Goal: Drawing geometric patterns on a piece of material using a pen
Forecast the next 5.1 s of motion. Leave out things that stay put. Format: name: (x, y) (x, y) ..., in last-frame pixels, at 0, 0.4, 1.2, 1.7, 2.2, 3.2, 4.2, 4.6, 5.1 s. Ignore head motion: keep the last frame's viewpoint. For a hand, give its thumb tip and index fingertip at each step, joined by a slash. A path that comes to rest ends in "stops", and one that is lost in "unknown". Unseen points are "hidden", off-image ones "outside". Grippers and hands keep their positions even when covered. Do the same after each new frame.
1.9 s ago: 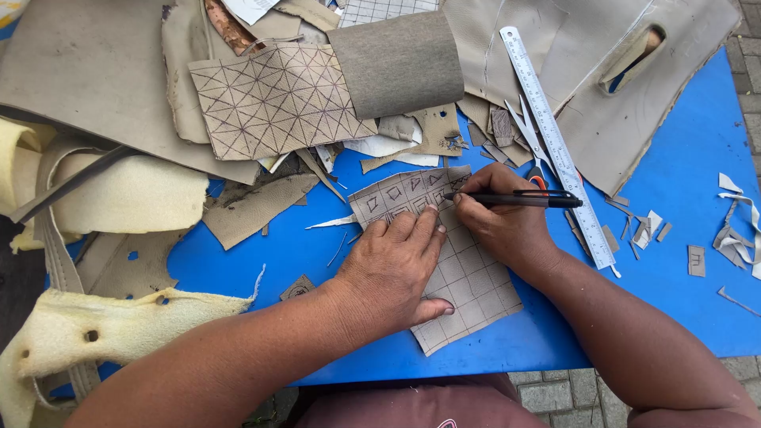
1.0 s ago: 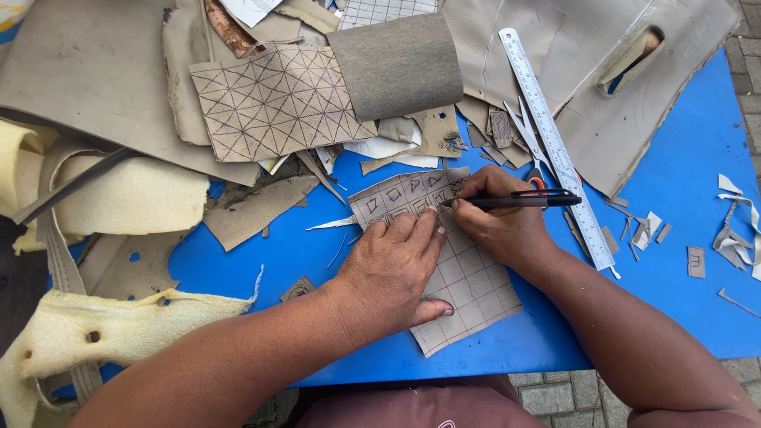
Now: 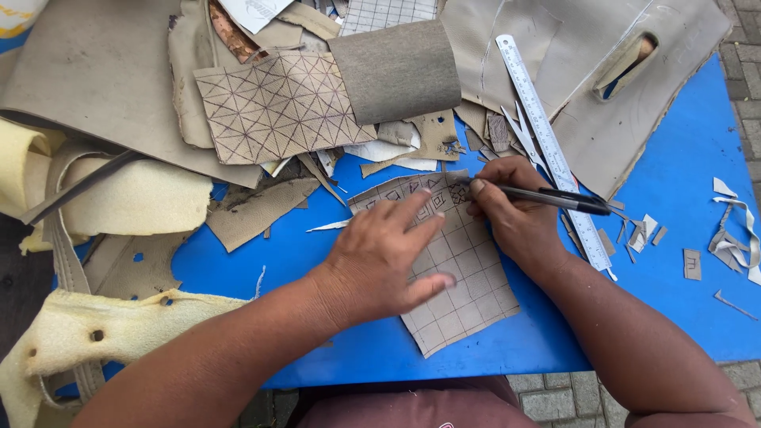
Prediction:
black pen: (535, 196) (537, 191) (559, 176) (566, 169) (556, 163) (472, 260) (499, 208) (483, 235) (506, 225)
beige grid piece with small drawn squares: (436, 259) (435, 255) (446, 226) (454, 219) (459, 212) (471, 200) stops
left hand: (445, 282)/(434, 218) (373, 193)/(376, 188) (387, 186)/(396, 168) (388, 194)/(393, 171) (388, 186)/(394, 161) (405, 210)/(414, 179) (416, 299)/(423, 230) stops
right hand: (476, 178)/(477, 175) (472, 179)/(485, 152) (481, 177)/(497, 140) (485, 165)/(507, 136) (471, 156)/(496, 128) (430, 265)/(426, 232) (447, 213)/(451, 198) (436, 224)/(439, 214) (456, 215)/(456, 200)

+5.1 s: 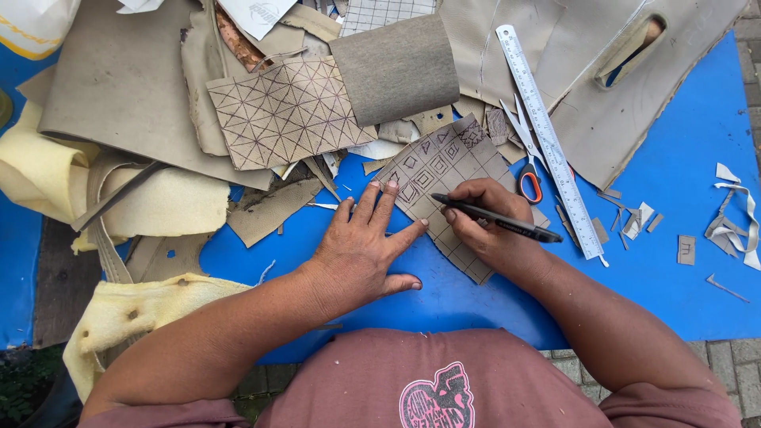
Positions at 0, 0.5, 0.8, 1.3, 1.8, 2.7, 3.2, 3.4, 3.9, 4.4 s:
black pen: (497, 219) (474, 224) (474, 225) (469, 230) (480, 217) (499, 217) (493, 215) (498, 218) (483, 234) (483, 237)
right hand: (451, 209)/(451, 195) (432, 214)/(435, 205) (432, 215)/(436, 206) (431, 220)/(433, 213) (442, 207)/(445, 201) (455, 207)/(457, 203) (452, 209)/(454, 205) (455, 206)/(457, 203) (442, 224)/(447, 218) (443, 225)/(448, 220)

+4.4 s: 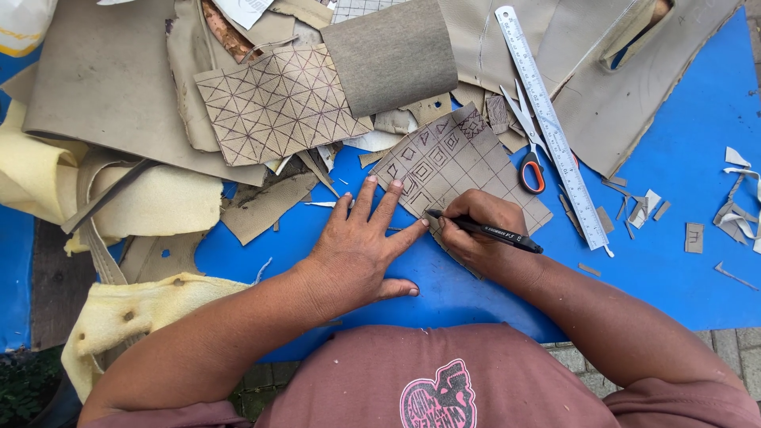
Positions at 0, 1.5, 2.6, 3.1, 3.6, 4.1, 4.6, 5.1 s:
black pen: (484, 231) (473, 217) (498, 208) (480, 215) (478, 221) (483, 213) (488, 213) (480, 218)
right hand: (443, 219)/(448, 214) (433, 207)/(434, 202) (450, 199)/(452, 193) (439, 207)/(441, 202) (435, 211)/(438, 205) (443, 206)/(446, 200) (446, 207)/(449, 203) (438, 210)/(441, 204)

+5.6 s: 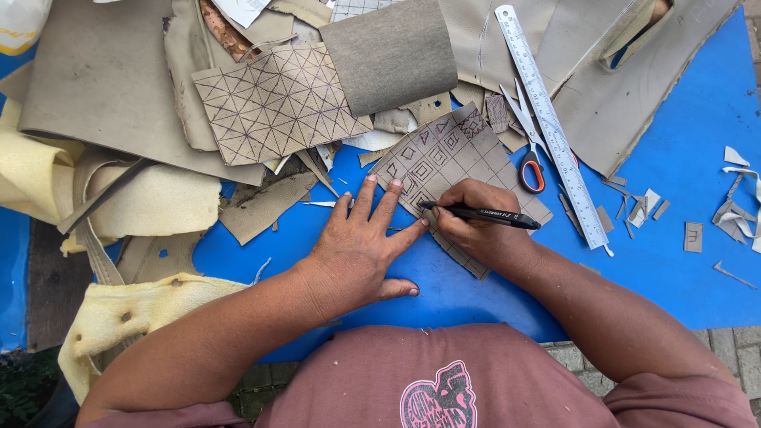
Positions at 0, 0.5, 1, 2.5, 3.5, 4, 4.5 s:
black pen: (479, 214) (487, 212) (487, 213) (529, 152) (512, 184) (502, 182) (489, 185)
beige grid piece with small drawn squares: (460, 189) (460, 189) (460, 189) (443, 202) (451, 188) (452, 197) (450, 196)
left hand: (416, 291)/(421, 225) (416, 291)/(421, 224) (417, 291)/(422, 224) (375, 177)/(387, 146) (421, 278)/(417, 224) (415, 254)/(417, 201) (418, 278)/(430, 223)
right hand: (438, 208)/(442, 202) (444, 207)/(448, 201) (447, 205)/(448, 200) (473, 151)/(501, 116) (468, 176)/(469, 157) (448, 183)/(455, 174) (442, 186)/(442, 178)

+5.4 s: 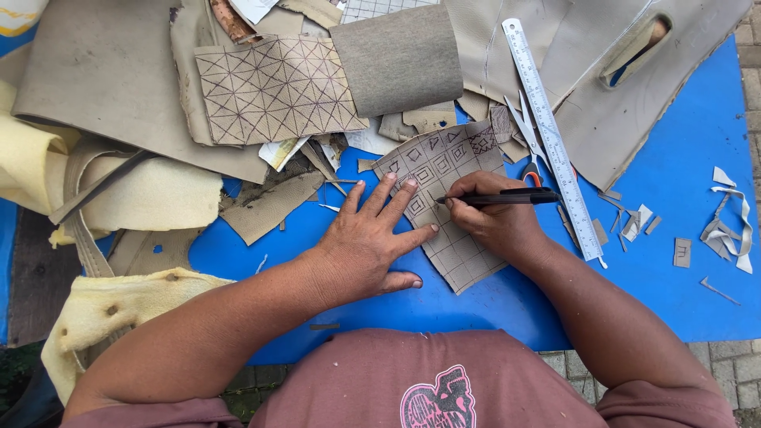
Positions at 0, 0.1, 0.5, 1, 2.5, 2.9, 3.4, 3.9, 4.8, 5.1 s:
black pen: (498, 199) (497, 198) (503, 195) (513, 190) (490, 204) (495, 197) stops
right hand: (448, 199)/(447, 194) (447, 198)/(447, 194) (454, 193)/(456, 188) (459, 186)/(461, 181) (444, 195)/(446, 186) (450, 188)/(449, 180) stops

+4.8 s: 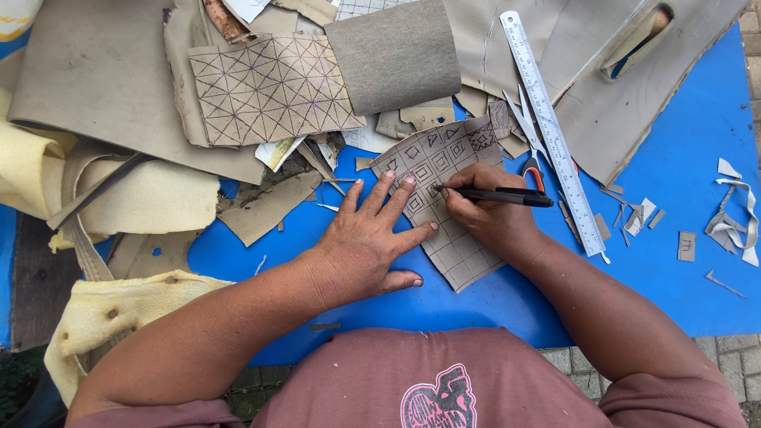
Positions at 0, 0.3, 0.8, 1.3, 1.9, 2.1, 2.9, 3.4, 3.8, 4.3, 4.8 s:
black pen: (493, 195) (496, 193) (493, 195) (494, 197) (501, 193) (534, 181) (547, 190) (503, 186) (496, 190) (497, 192) (509, 194)
beige grid piece with small drawn squares: (452, 200) (452, 200) (452, 200) (452, 200) (452, 200) (452, 200) (449, 221) (443, 219) stops
left hand: (419, 281)/(431, 227) (419, 280)/(432, 227) (419, 280)/(432, 227) (419, 281)/(430, 228) (419, 281)/(432, 228) (423, 273)/(435, 208) (400, 204)/(406, 158) (431, 318)/(445, 264) (428, 322)/(444, 274) stops
right hand: (446, 187)/(449, 180) (448, 187)/(449, 181) (446, 190)/(447, 181) (448, 190)/(449, 185) (451, 187)/(451, 182) (482, 162)/(482, 152) (507, 157)/(511, 144) (449, 186)/(454, 180) (447, 189)/(450, 185) (449, 189)/(451, 186) (452, 192)/(457, 190)

